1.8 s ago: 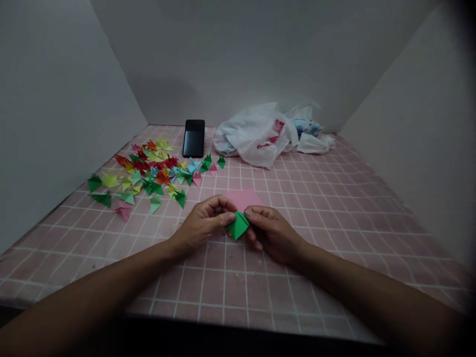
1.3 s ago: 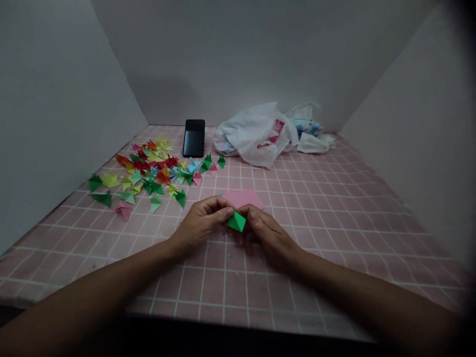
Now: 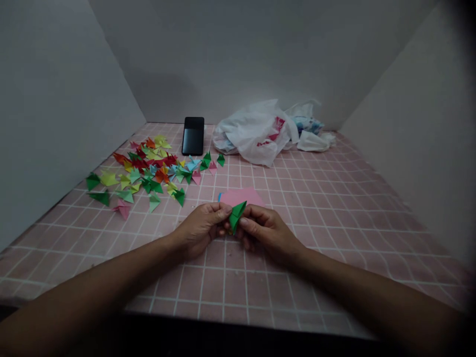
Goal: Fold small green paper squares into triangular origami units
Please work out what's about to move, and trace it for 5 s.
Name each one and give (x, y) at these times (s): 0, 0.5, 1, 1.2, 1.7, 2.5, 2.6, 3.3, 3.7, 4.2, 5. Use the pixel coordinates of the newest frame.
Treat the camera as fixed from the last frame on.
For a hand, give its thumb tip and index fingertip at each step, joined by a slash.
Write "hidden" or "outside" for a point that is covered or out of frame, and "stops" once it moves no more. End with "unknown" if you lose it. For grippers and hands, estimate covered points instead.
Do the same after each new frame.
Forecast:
left hand: (239, 208)/(232, 219) (241, 209)/(233, 222) (240, 211)/(231, 219) (240, 212)/(232, 221) (239, 210)/(233, 221) (239, 209)/(232, 218) (240, 209)/(232, 220) (239, 211)/(232, 222) (239, 211)/(233, 222) (238, 214)/(233, 221) (232, 226)/(239, 220)
right hand: (237, 221)/(237, 226) (235, 228)/(238, 232) (237, 225)/(239, 227) (237, 224)/(239, 228) (235, 228)/(237, 231) (235, 228)/(234, 228) (234, 229)/(234, 229) (234, 229)/(237, 229) (234, 228)/(238, 228) (239, 226)/(241, 228) (249, 223)/(247, 228)

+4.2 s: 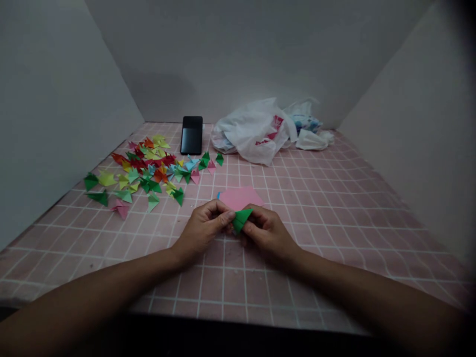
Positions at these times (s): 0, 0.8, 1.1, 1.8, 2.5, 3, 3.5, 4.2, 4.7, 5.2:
green origami paper: (241, 219) (241, 221) (243, 222) (242, 219) (240, 222) (240, 228) (243, 225) (249, 229) (245, 231) (245, 233)
left hand: (237, 213)/(232, 220) (230, 225)/(238, 219) (245, 232)/(241, 222) (234, 227)/(240, 222) (237, 213)/(240, 210) (239, 215)/(237, 221) (237, 212)/(238, 217) (240, 222)/(238, 224) (239, 223)/(234, 229) (241, 220)/(232, 230)
right hand: (238, 225)/(240, 227) (247, 222)/(245, 226) (250, 226)/(245, 224) (250, 224)/(243, 218) (248, 224)/(239, 229) stops

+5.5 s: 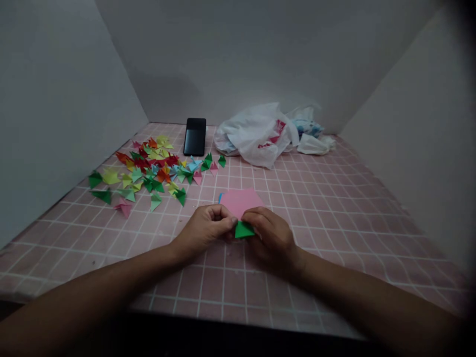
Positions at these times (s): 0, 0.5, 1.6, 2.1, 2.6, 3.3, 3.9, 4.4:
green origami paper: (243, 230) (245, 224) (246, 219) (244, 215) (241, 204) (238, 211) (239, 213) (240, 216)
left hand: (241, 220)/(231, 227) (240, 215)/(237, 220) (239, 219)/(236, 219) (239, 214)/(235, 220) (237, 213)/(232, 218) (238, 218)/(235, 210) (237, 217)/(234, 222) (236, 219)/(232, 223)
right hand: (250, 226)/(241, 227) (253, 221)/(245, 220) (253, 217)/(249, 213) (250, 213)/(251, 205) (254, 204)/(256, 197) (242, 217)/(240, 221) (246, 213)/(239, 220) (245, 213)/(241, 223)

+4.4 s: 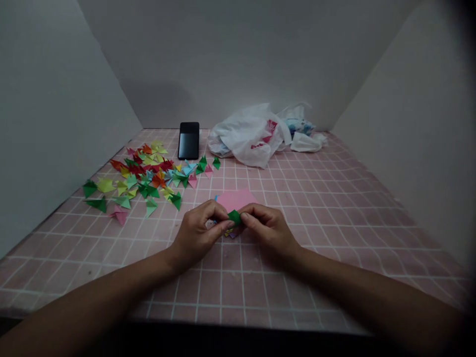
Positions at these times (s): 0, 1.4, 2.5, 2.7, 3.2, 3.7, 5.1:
green origami paper: (234, 217) (233, 228) (228, 223) (231, 227) (232, 230) (228, 225) (235, 231)
right hand: (239, 215)/(235, 224) (234, 223)/(235, 229) (232, 230)/(232, 224) (233, 224)/(236, 231) (232, 224)/(237, 228) (230, 234)/(232, 232) (234, 222)/(239, 230)

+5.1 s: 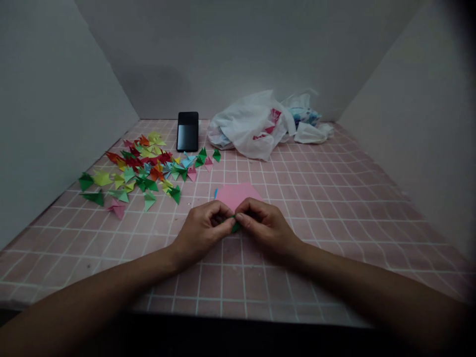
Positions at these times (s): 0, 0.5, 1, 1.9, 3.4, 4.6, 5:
green origami paper: (236, 225) (235, 214) (234, 212) (235, 219) (232, 213) stops
left hand: (235, 221)/(231, 223) (237, 219)/(233, 220) (230, 208)/(229, 211) (242, 218)/(232, 226) (236, 214)/(231, 216) (231, 204)/(224, 213) (230, 205)/(226, 213)

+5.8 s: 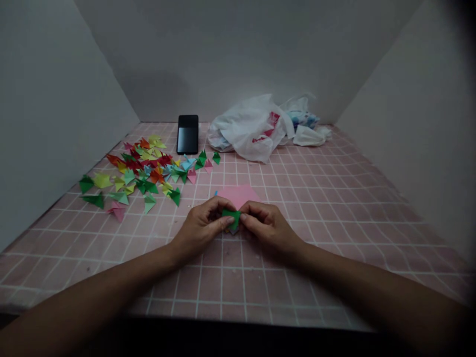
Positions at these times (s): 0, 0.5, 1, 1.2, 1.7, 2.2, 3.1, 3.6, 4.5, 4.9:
left hand: (235, 220)/(233, 215) (235, 221)/(232, 215) (234, 221)/(230, 217) (234, 220)/(232, 217) (235, 220)/(230, 220) (234, 217)/(228, 218) (234, 217)/(228, 216) (236, 219)/(230, 211) (235, 216)/(231, 210) (226, 201)/(227, 207)

